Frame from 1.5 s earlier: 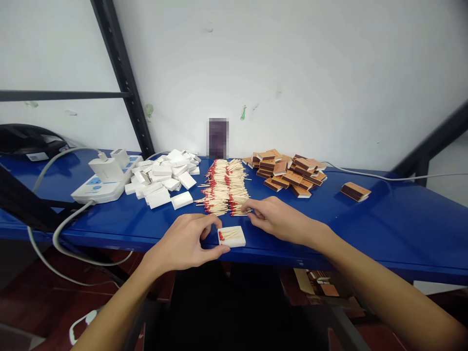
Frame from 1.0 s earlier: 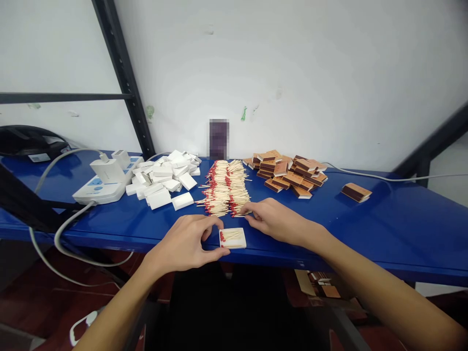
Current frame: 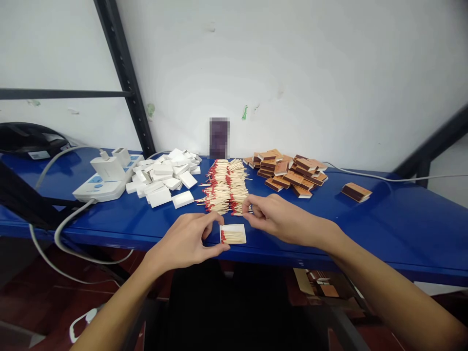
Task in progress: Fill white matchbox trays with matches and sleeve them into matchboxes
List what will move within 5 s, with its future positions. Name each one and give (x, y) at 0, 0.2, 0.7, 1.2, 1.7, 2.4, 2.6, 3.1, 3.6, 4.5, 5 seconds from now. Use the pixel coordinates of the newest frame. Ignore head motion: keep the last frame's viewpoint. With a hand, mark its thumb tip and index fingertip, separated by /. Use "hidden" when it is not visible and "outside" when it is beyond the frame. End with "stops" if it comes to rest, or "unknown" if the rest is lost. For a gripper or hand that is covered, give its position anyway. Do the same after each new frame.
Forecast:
small bunch of red-tipped matches: (241, 213) (231, 233) hidden hidden hidden hidden hidden hidden hidden hidden hidden
small bunch of red-tipped matches: hidden hidden hidden (247, 218) (241, 218) (230, 233) (229, 232) hidden hidden hidden hidden
small bunch of red-tipped matches: hidden hidden hidden hidden hidden hidden hidden hidden (243, 215) (230, 233) hidden
right hand: (245, 218)/(248, 221) (238, 236)/(241, 238) (250, 216)/(255, 216) (253, 216)/(256, 220) (248, 219)/(252, 224) (237, 237)/(237, 238) (237, 232)/(237, 233) (250, 214)/(248, 216) (249, 214)/(248, 218) (238, 234)/(239, 235) (247, 212)/(252, 214)

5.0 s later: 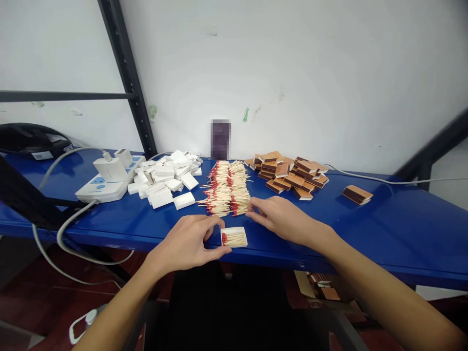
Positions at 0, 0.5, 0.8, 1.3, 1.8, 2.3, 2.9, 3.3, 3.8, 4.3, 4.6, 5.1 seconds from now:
small bunch of red-tipped matches: hidden hidden (239, 216) (240, 218) (242, 218) (231, 233) hidden hidden hidden hidden hidden hidden
small bunch of red-tipped matches: hidden hidden hidden hidden hidden hidden (242, 216) (242, 218) (229, 233) hidden hidden hidden
right hand: (248, 214)/(253, 215) (248, 215)/(245, 217) (247, 215)/(242, 217) (246, 218)/(247, 223) (247, 221)/(251, 225) (236, 237)/(238, 240) (247, 218)/(244, 217) (247, 217)/(249, 222) (236, 233)/(241, 238) (251, 216)/(249, 217) (247, 214)/(243, 216) (247, 214)/(243, 215)

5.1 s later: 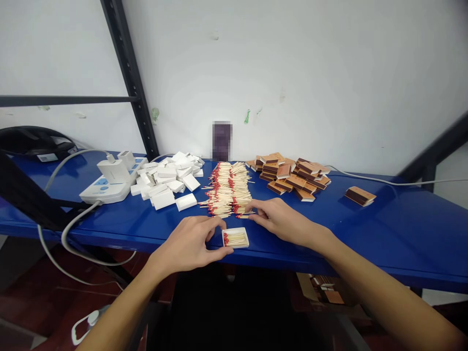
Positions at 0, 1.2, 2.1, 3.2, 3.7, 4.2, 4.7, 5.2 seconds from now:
small bunch of red-tipped matches: (244, 215) (243, 218) (245, 220) (248, 227) (247, 219) (246, 225) stops
right hand: (249, 215)/(245, 216) (249, 218)/(251, 224) (252, 219)/(255, 223) (249, 228)/(252, 227) (250, 224)/(254, 226) (246, 232)/(242, 230) (245, 228)/(247, 234) (253, 224)/(252, 231)

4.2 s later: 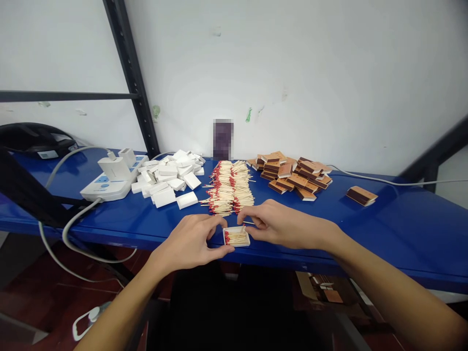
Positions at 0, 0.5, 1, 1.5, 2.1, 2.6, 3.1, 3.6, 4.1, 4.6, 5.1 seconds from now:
white matchbox tray: (236, 236) (237, 237) (236, 236) (236, 236) (236, 237) (237, 232) (237, 234) (213, 242) (215, 240) (225, 237) (224, 235)
small bunch of red-tipped matches: (247, 223) (245, 224) (246, 222) (236, 231) hidden hidden hidden hidden hidden hidden hidden
red-tipped match: hidden hidden hidden hidden (246, 222) (238, 229) hidden hidden hidden hidden hidden
left hand: (232, 249)/(225, 232) (232, 248)/(224, 232) (233, 248)/(224, 232) (233, 247)/(225, 232) (234, 246)/(224, 232) (235, 241)/(226, 228) (234, 244)/(226, 230) (206, 251)/(201, 237) (210, 251)/(202, 238) (220, 248)/(212, 234) (220, 245)/(211, 233)
right hand: (248, 230)/(243, 229) (246, 227)/(249, 233) (254, 223)/(253, 230) (242, 230)/(238, 236) (256, 224)/(255, 227) (249, 231)/(253, 235) (249, 216)/(251, 220) (225, 219)/(224, 220) (226, 216)/(229, 222) (233, 220)/(236, 223) (229, 217)/(226, 220)

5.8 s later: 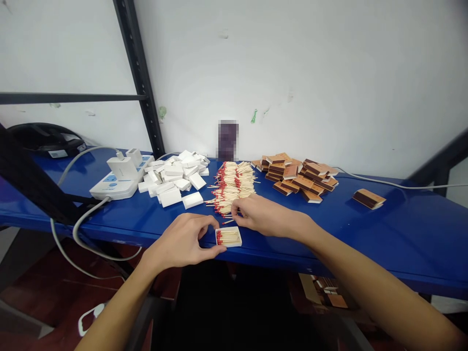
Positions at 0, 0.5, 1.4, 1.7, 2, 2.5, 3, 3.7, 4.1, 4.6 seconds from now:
small bunch of red-tipped matches: hidden hidden hidden (252, 217) (244, 218) (232, 231) hidden hidden hidden hidden
left hand: (225, 248)/(216, 234) (225, 247)/(216, 235) (226, 245)/(218, 231) (226, 245)/(218, 231) (225, 244)/(219, 230) (225, 244)/(219, 230) (227, 237)/(218, 232) (227, 242)/(218, 229) stops
right hand: (237, 218)/(240, 223) (239, 217)/(244, 223) (259, 215)/(262, 220) (260, 215)/(264, 220) (251, 222)/(256, 226) (237, 235)/(242, 236) (262, 218)/(262, 220) (258, 218)/(261, 222) (258, 222)/(261, 226) (261, 228)/(263, 229)

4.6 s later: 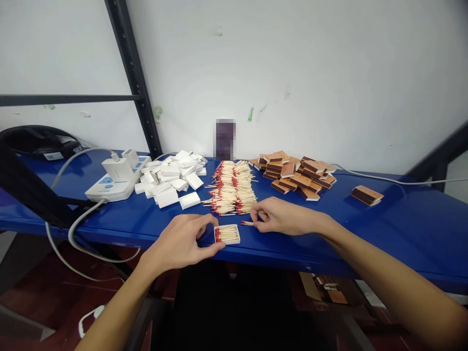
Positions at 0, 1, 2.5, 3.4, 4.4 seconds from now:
small bunch of red-tipped matches: (249, 223) (228, 230) hidden hidden hidden
right hand: (258, 227)/(260, 228) (235, 236)/(238, 236) (258, 212)/(259, 215) (253, 215)/(252, 220) (252, 219)/(256, 223)

